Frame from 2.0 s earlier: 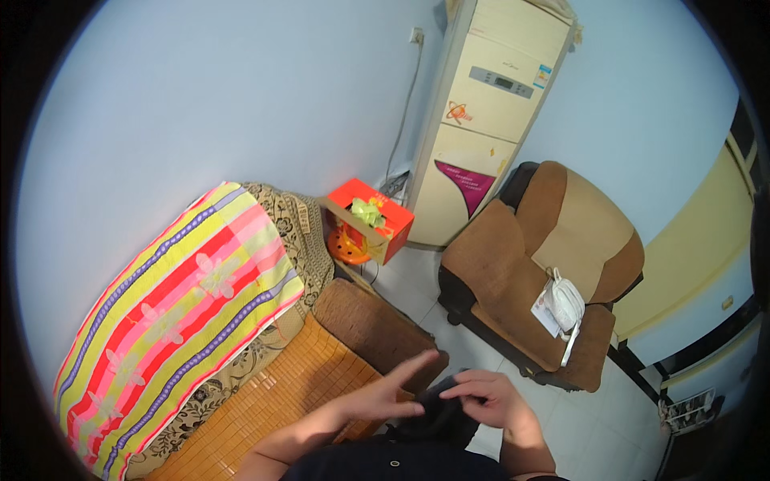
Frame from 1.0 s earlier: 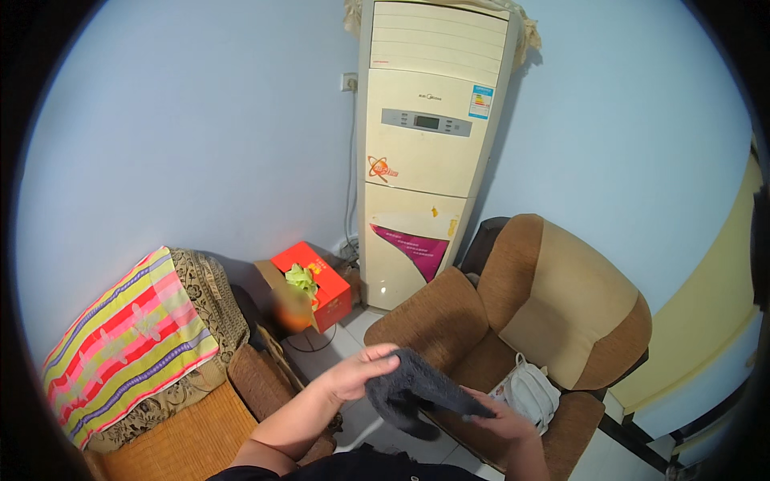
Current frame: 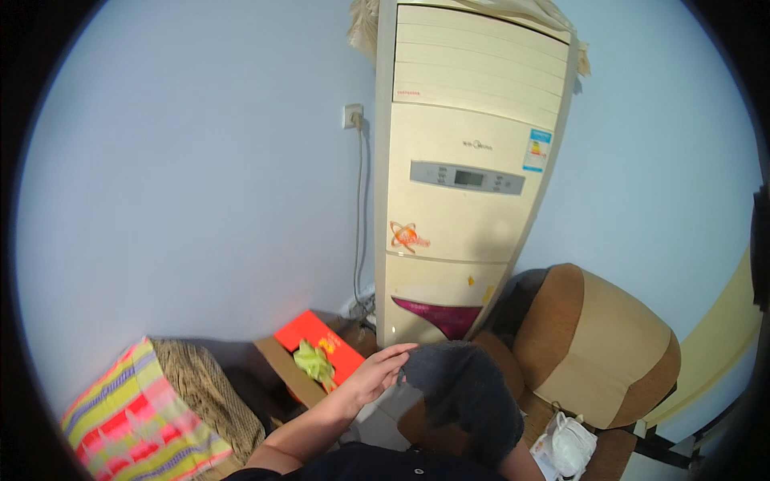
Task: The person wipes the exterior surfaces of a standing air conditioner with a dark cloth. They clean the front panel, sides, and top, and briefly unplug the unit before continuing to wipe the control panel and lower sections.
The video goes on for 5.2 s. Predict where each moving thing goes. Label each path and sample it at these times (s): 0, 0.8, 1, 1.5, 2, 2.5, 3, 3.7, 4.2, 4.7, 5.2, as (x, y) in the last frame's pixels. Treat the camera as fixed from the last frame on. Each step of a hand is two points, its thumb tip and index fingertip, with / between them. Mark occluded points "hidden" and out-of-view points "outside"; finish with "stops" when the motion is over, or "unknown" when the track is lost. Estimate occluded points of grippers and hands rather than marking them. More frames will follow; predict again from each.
dark gray cloth: (467, 391) (538, 128) (469, 117) (553, 138) (546, 144) (485, 90) (543, 98) (483, 63) (417, 71) (555, 104) (562, 154)
left hand: (404, 355)/(414, 347) (302, 274)/(310, 272) (332, 200)/(335, 192) (399, 76)/(375, 55) (399, 77)/(375, 57) (396, 78)/(374, 58) (397, 81)/(376, 60) (399, 82)/(377, 60) (395, 101)/(382, 73) (400, 80)/(379, 59) (401, 79)/(380, 58)
right hand: (482, 400)/(474, 398) (530, 101)/(537, 100) (486, 88)/(484, 77) (575, 123)/(570, 107) (581, 115)/(571, 95) (478, 49)/(485, 37) (579, 71)/(569, 52) (481, 22)/(492, 13) (409, 43)/(412, 20) (567, 67)/(579, 54) (568, 116)/(574, 111)

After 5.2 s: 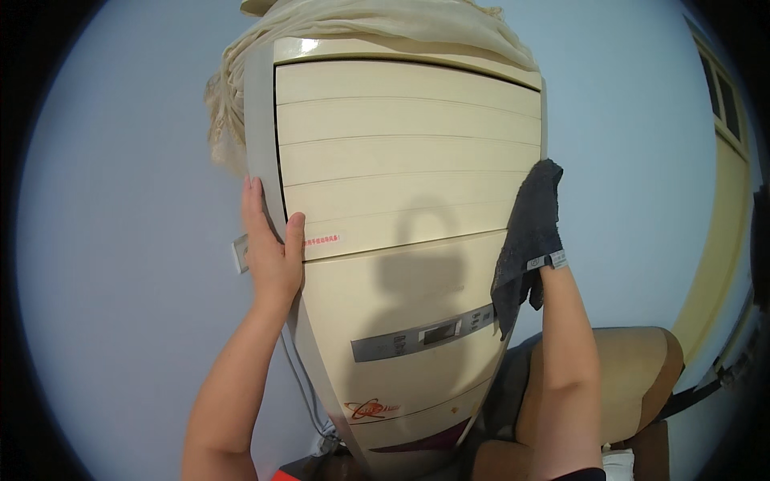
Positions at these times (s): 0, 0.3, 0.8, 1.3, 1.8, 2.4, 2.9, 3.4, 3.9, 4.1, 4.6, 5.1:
dark gray cloth: (529, 240) (507, 276) (521, 241) (497, 238) (519, 183) (358, 199) (417, 246) (517, 266) (394, 294) (356, 311) (491, 290) (507, 274)
left hand: (295, 215)/(254, 182) (299, 213)/(257, 181) (279, 215)/(242, 184) (285, 218)/(246, 185) (291, 217)/(252, 184) (297, 217)/(260, 183) (284, 219)/(254, 184) (286, 218)/(256, 182) (284, 217)/(253, 182) (285, 216)/(253, 182) (277, 219)/(247, 183) (274, 221)/(246, 185)
right hand: (529, 189)/(530, 178) (508, 234)/(505, 223) (530, 180)/(523, 162) (498, 188)/(509, 160) (531, 105)/(516, 99) (329, 147)/(326, 98) (410, 216)/(411, 176) (525, 219)/(524, 209) (396, 255)/(414, 228) (356, 285)/(354, 242) (498, 241)/(503, 221) (506, 226)/(518, 204)

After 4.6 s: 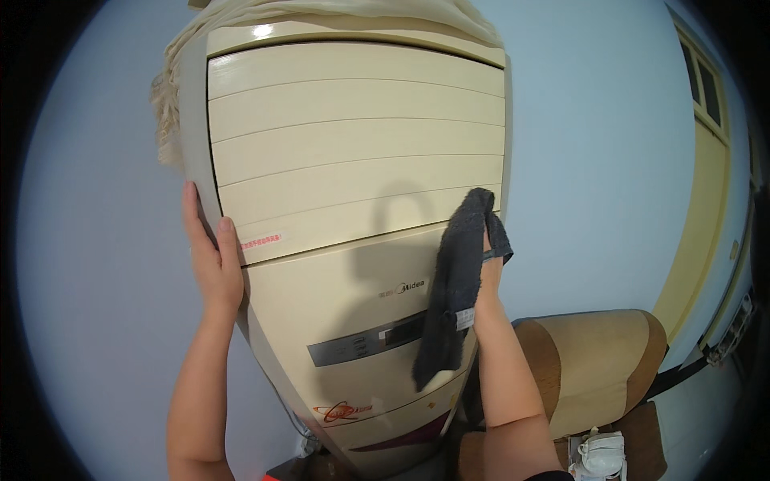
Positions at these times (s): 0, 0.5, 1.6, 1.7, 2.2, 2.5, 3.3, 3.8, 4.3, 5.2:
dark gray cloth: (460, 283) (477, 264) (341, 250) (303, 263) (264, 235) (248, 184) (502, 209) (458, 295) (283, 335) (475, 288)
left hand: (221, 219)/(191, 183) (219, 221)/(190, 186) (217, 220)/(203, 186) (216, 220)/(202, 185) (247, 221)/(220, 184) (248, 242)/(239, 220) (217, 227)/(203, 195) (214, 227)/(200, 194) (213, 227)/(199, 198) (210, 229)/(194, 198)
right hand: (465, 229)/(470, 208) (475, 213)/(486, 190) (311, 202)/(307, 145) (278, 218)/(257, 164) (241, 164)/(227, 107) (227, 94)/(227, 40) (499, 138)/(512, 121) (455, 231)/(465, 214) (270, 297)/(263, 260) (479, 228)/(490, 216)

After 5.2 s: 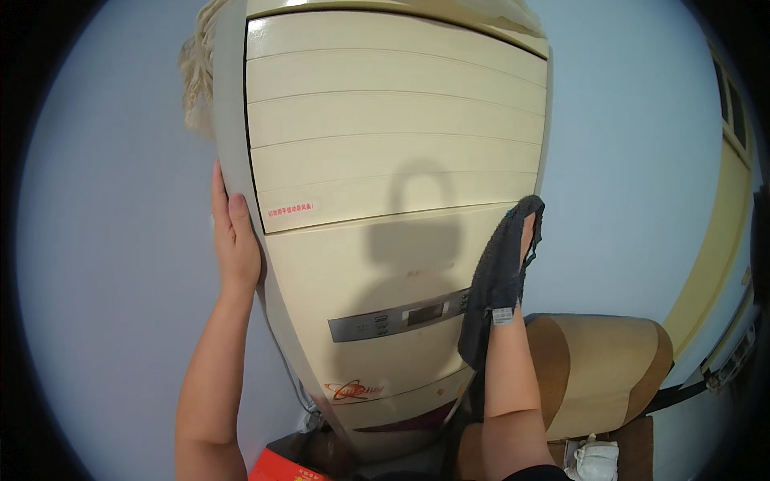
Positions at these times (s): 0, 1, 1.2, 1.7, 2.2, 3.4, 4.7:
dark gray cloth: (499, 277) (453, 299) (493, 281) (514, 304) (507, 334) (348, 303) (408, 371)
right hand: (509, 217)/(520, 206) (459, 265)/(472, 231) (492, 245)/(504, 220) (537, 246)/(517, 236) (517, 272)/(507, 257) (319, 293)/(307, 248) (404, 353)/(409, 334)

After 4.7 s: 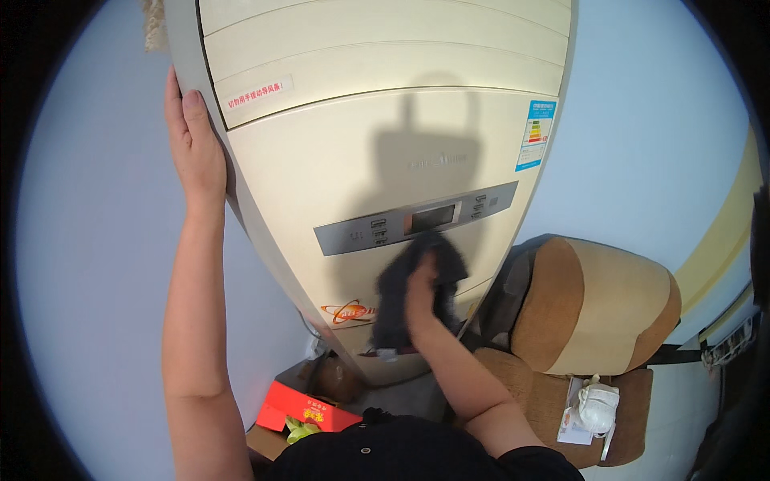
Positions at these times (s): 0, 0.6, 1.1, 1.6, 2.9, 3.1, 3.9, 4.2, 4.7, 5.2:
dark gray cloth: (415, 289) (427, 274) (333, 298) (330, 291) (434, 190) (381, 200) (540, 150) (529, 158) (529, 148) (530, 185)
right hand: (410, 268)/(415, 247) (396, 275)/(416, 249) (312, 289)/(304, 255) (297, 286)/(288, 261) (437, 125)/(445, 79) (367, 139)/(368, 90) (595, 88)/(595, 62) (546, 90)/(560, 70) (553, 93)/(557, 65) (561, 109)/(579, 95)

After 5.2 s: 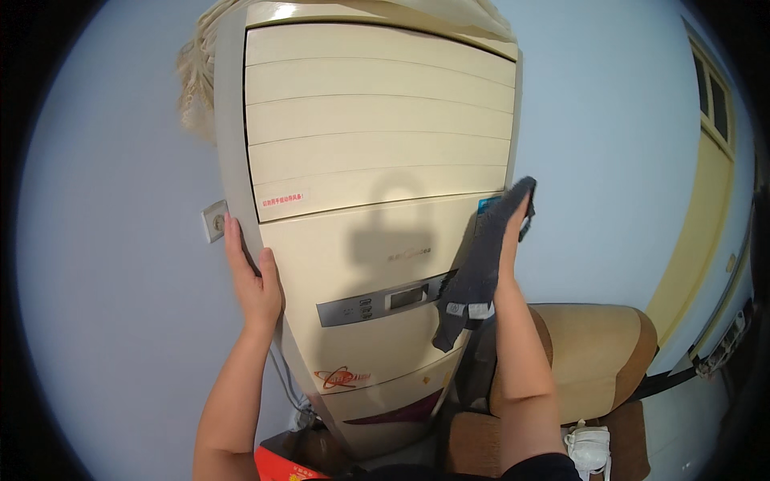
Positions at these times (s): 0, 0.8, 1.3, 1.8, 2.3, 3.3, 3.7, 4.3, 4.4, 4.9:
dark gray cloth: (481, 265) (395, 394) (414, 381) (478, 233) (415, 217) (414, 205) stops
left hand: (264, 250)/(234, 220) (389, 353)/(394, 341) (398, 332)/(399, 323) (261, 239)/(235, 206) (270, 234)/(233, 205) (271, 253)/(242, 224) (220, 244)/(223, 237) (226, 230)/(229, 221) stops
right hand: (502, 201)/(518, 184) (409, 362)/(403, 313) (447, 353)/(399, 348) (487, 188)/(502, 180) (366, 192)/(366, 158) (387, 173)/(390, 143) (393, 172)/(399, 147) (398, 175)/(402, 149) stops

